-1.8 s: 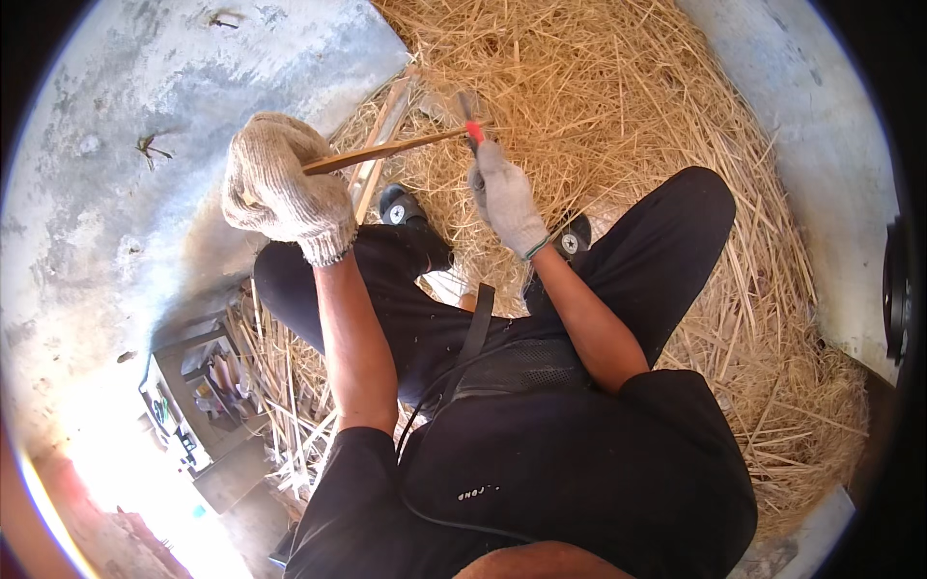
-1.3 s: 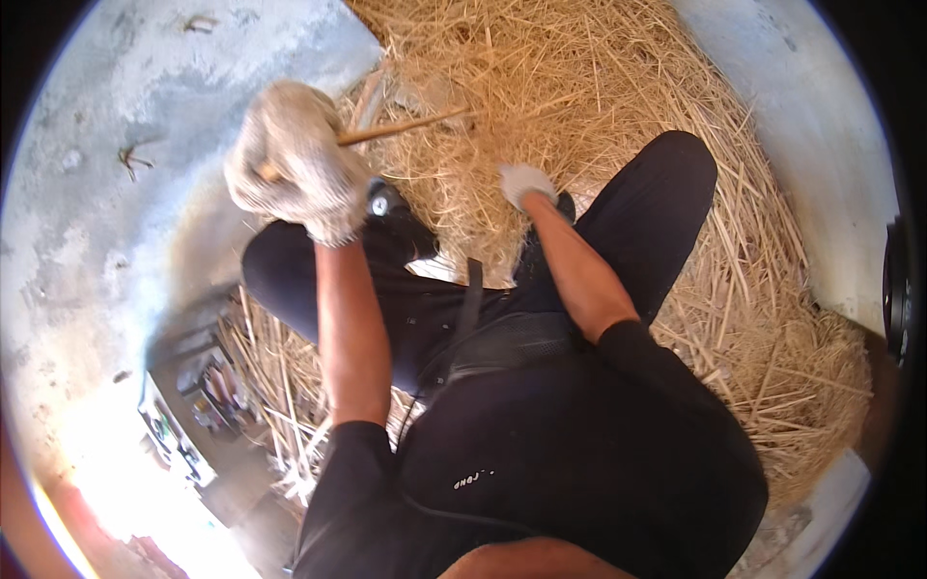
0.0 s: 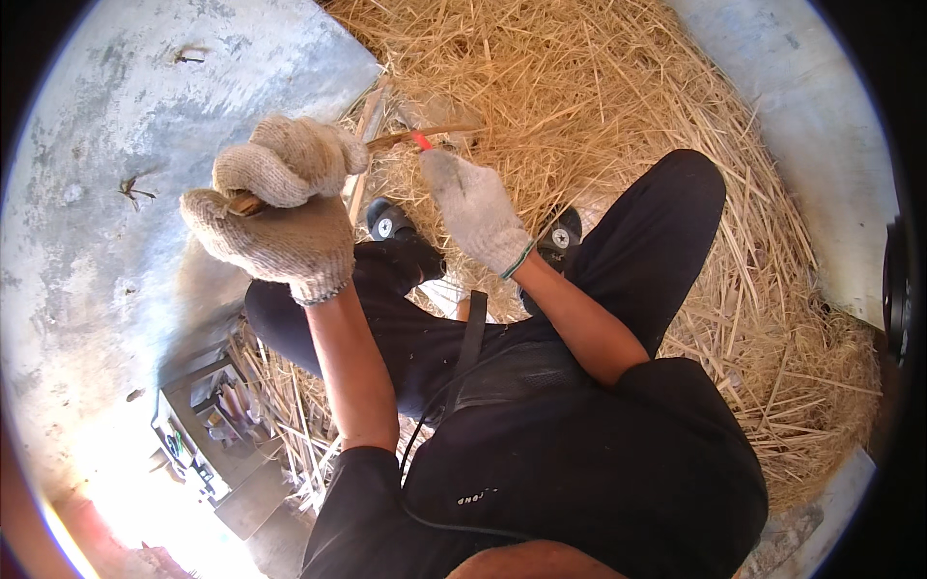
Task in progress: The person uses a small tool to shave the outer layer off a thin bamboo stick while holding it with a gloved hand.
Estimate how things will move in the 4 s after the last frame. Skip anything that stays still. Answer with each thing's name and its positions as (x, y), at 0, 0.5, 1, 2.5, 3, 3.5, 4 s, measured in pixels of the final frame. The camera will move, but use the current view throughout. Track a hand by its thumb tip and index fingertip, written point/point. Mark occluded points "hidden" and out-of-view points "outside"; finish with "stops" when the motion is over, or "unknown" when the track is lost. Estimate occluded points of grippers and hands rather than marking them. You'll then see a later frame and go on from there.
thin bamboo stick: (394, 139) (397, 121) (436, 131) (406, 127) (385, 139) (374, 151) (378, 149)
red utility knife: (423, 142) (440, 141) (488, 145) (469, 129) (410, 150) (480, 156) (415, 177)
left hand: (171, 206)/(286, 211) (183, 195)/(290, 210) (258, 188)/(332, 226) (196, 177)/(272, 217) (184, 198)/(241, 237) (186, 217)/(254, 242) (190, 229)/(262, 254)
right hand: (428, 163)/(425, 167) (445, 161)/(443, 169) (486, 145)/(494, 186) (464, 142)/(465, 159) (415, 169)/(431, 169) (478, 162)/(483, 163) (417, 196)/(432, 193)

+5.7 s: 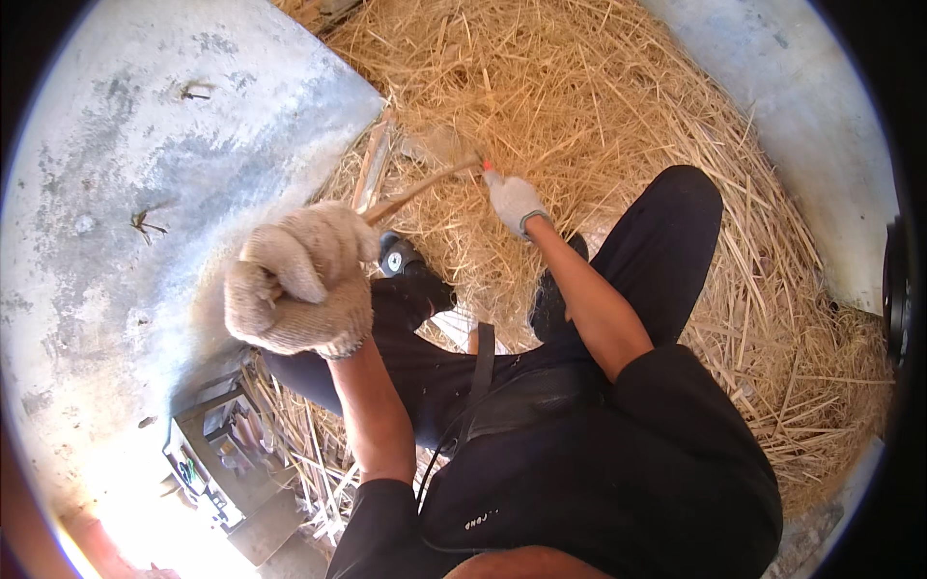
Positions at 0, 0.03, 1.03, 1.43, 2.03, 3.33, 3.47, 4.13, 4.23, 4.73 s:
thin bamboo stick: (403, 198) (397, 200) (373, 204) (377, 207) (393, 198) (380, 187) (378, 190) (373, 219) (368, 217) (378, 206)
red utility knife: (488, 168) (487, 163) (436, 183) (441, 189) (450, 190) (462, 178) (435, 209) (490, 175) (448, 176) (469, 182)
left hand: (228, 270)/(304, 301) (223, 274)/(298, 303) (196, 285)/(264, 305) (197, 287)/(269, 308) (207, 281)/(277, 307) (201, 256)/(289, 282) (203, 259)/(290, 286) (204, 285)/(273, 304) (199, 282)/(269, 299) (212, 288)/(293, 307)
right hand: (491, 174)/(501, 198) (488, 173)/(497, 198) (440, 202)/(455, 223) (441, 209)/(462, 215) (456, 196)/(473, 214) (464, 196)/(472, 224) (439, 229)/(444, 247) (491, 193)/(500, 202) (450, 199)/(462, 205) (464, 196)/(478, 212)

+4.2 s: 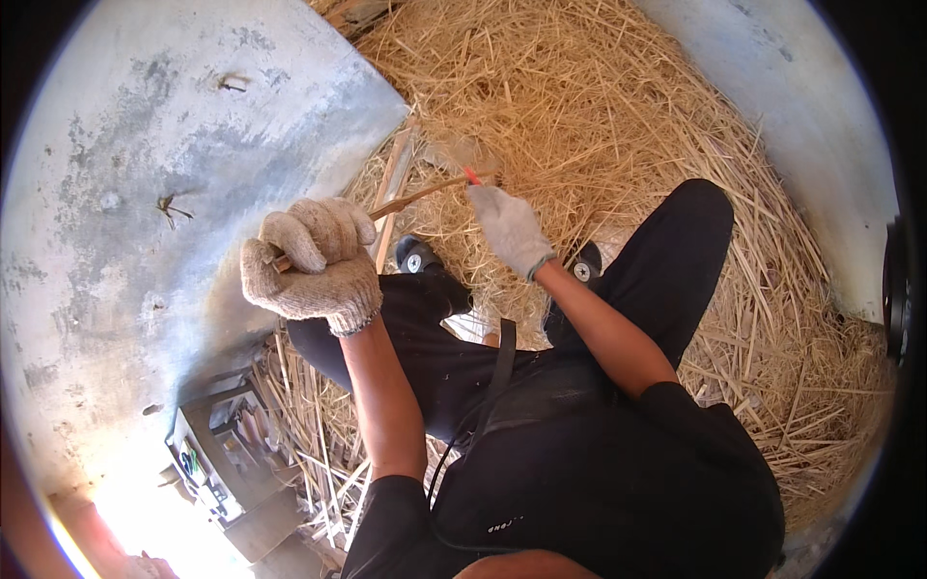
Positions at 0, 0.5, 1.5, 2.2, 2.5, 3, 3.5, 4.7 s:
thin bamboo stick: (408, 200) (421, 188) (420, 199) (454, 194) (463, 192) (476, 188) (433, 184) (415, 202)
red utility knife: (472, 178) (491, 185) (439, 251) (449, 225) (495, 193) (496, 202) (475, 190) (460, 213)
left hand: (241, 248)/(307, 271) (259, 248)/(334, 276) (268, 283)/(331, 304) (291, 282)/(354, 304) (302, 281)/(369, 304) (319, 275)/(382, 299) (293, 269)/(363, 280) (253, 281)/(317, 303)
right hand: (474, 199)/(484, 207) (487, 197)/(499, 214) (437, 268)/(460, 273) (460, 234)/(464, 247) (497, 203)/(495, 232) (498, 205)/(507, 243) (484, 208)/(486, 231) (462, 225)/(472, 237)

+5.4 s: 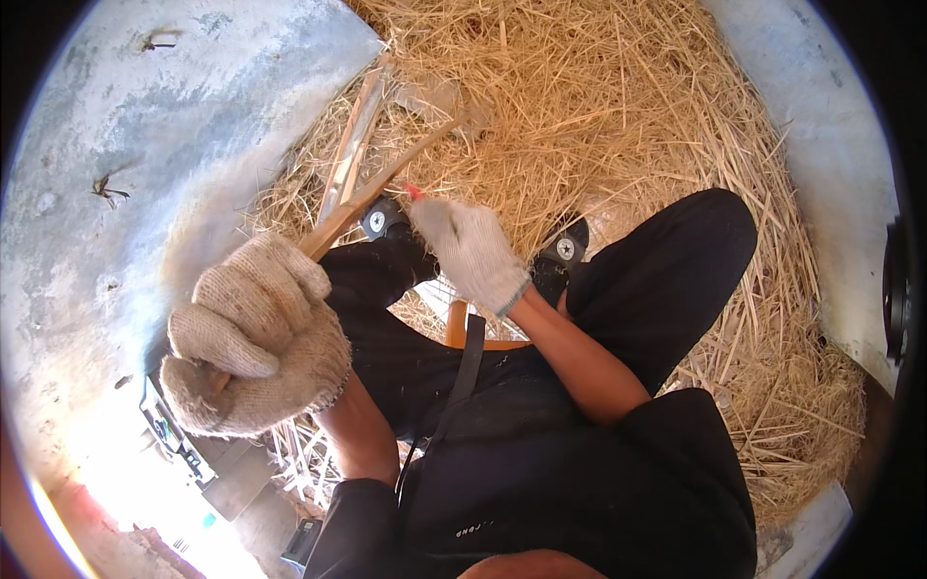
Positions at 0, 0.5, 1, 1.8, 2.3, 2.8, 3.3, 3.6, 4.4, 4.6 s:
thin bamboo stick: (366, 195) (343, 209) (334, 200) (310, 224) (317, 221) (319, 225) (331, 210) (313, 215) (299, 212) (288, 205)
red utility knife: (414, 193) (405, 194) (492, 150) (416, 195) (427, 153) (439, 150) (467, 136) (479, 132) (479, 175) (432, 196)
left hand: (166, 371)/(262, 377) (162, 363)/(236, 367) (159, 358)/(238, 364) (181, 376)/(251, 374) (167, 358)/(236, 366) (156, 356)/(233, 362) (155, 356)/(233, 361) (138, 340)/(212, 341) (149, 356)/(245, 358) (137, 344)/(233, 343)
right hand: (423, 203)/(438, 223) (416, 197)/(429, 216) (489, 145)/(504, 177) (417, 211)/(436, 228) (423, 169)/(449, 185) (438, 163)/(460, 186) (470, 144)/(482, 176) (472, 144)/(485, 152) (480, 198)/(490, 201) (426, 217)/(438, 216)

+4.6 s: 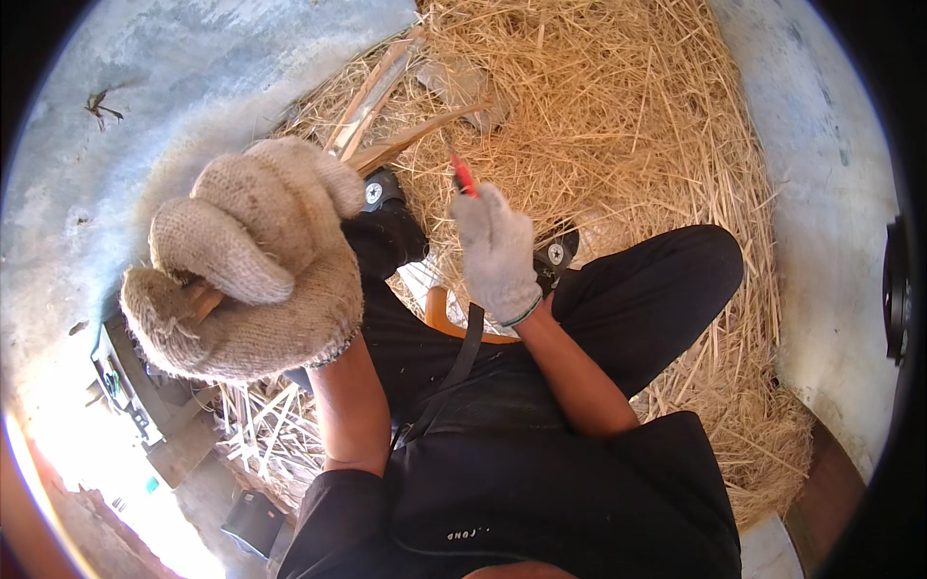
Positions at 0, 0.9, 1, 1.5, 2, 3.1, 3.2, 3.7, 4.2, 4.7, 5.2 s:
thin bamboo stick: (394, 145) (394, 159) (393, 158) (370, 154) (350, 157) (325, 104) (318, 91) (310, 120) (345, 178) (361, 161) (385, 139)
red utility knife: (463, 177) (485, 147) (491, 144) (432, 164) (445, 133) (469, 107) (475, 104) (499, 115) (481, 133) (488, 124) (475, 136)
left hand: (132, 292)/(270, 304) (147, 329)/(308, 319) (143, 337)/(309, 328) (125, 296)/(243, 331) (132, 294)/(225, 331) (89, 140)/(158, 200) (88, 133)/(150, 193) (83, 200)/(163, 226) (146, 230)/(230, 265) (127, 237)/(220, 266) (151, 240)/(226, 274)
right hand: (456, 196)/(462, 198) (482, 162)/(491, 176) (494, 155)/(495, 175) (436, 187)/(438, 198) (440, 152)/(449, 164) (462, 120)/(476, 136) (476, 120)/(491, 139) (489, 119)/(500, 141) (471, 142)/(482, 165) (486, 133)/(492, 168) (474, 137)/(485, 165)

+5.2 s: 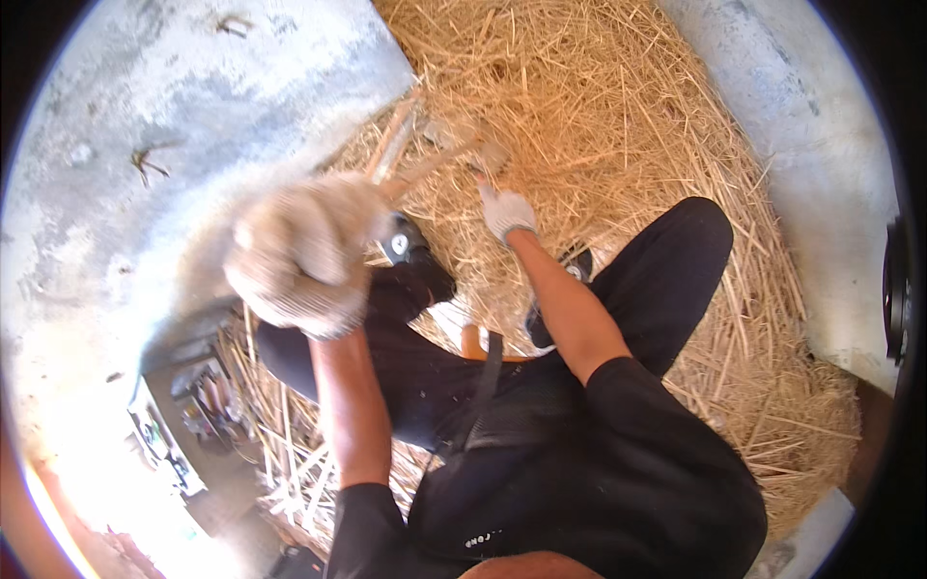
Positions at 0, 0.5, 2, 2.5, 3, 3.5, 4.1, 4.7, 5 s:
thin bamboo stick: (416, 174) (406, 188) (431, 170) (485, 158) (447, 165) (449, 169) (421, 179) (418, 174) (416, 167)
red utility knife: (482, 182) (493, 157) (453, 178) (497, 175) (487, 188) (491, 199) (458, 190) (462, 179) (442, 180)
left hand: (253, 242)/(306, 275) (207, 217)/(282, 265) (215, 201)/(290, 264) (290, 186)/(364, 259) (246, 203)/(321, 265) (243, 203)/(325, 257) (220, 214)/(301, 252) (195, 227)/(278, 259) (199, 194)/(275, 242)
right hand: (482, 183)/(496, 208) (489, 173)/(502, 186) (456, 193)/(465, 195) (495, 186)/(505, 208) (485, 198)/(495, 223) (485, 204)/(495, 223) (458, 201)/(464, 207) (462, 193)/(469, 209) (449, 197)/(451, 210)

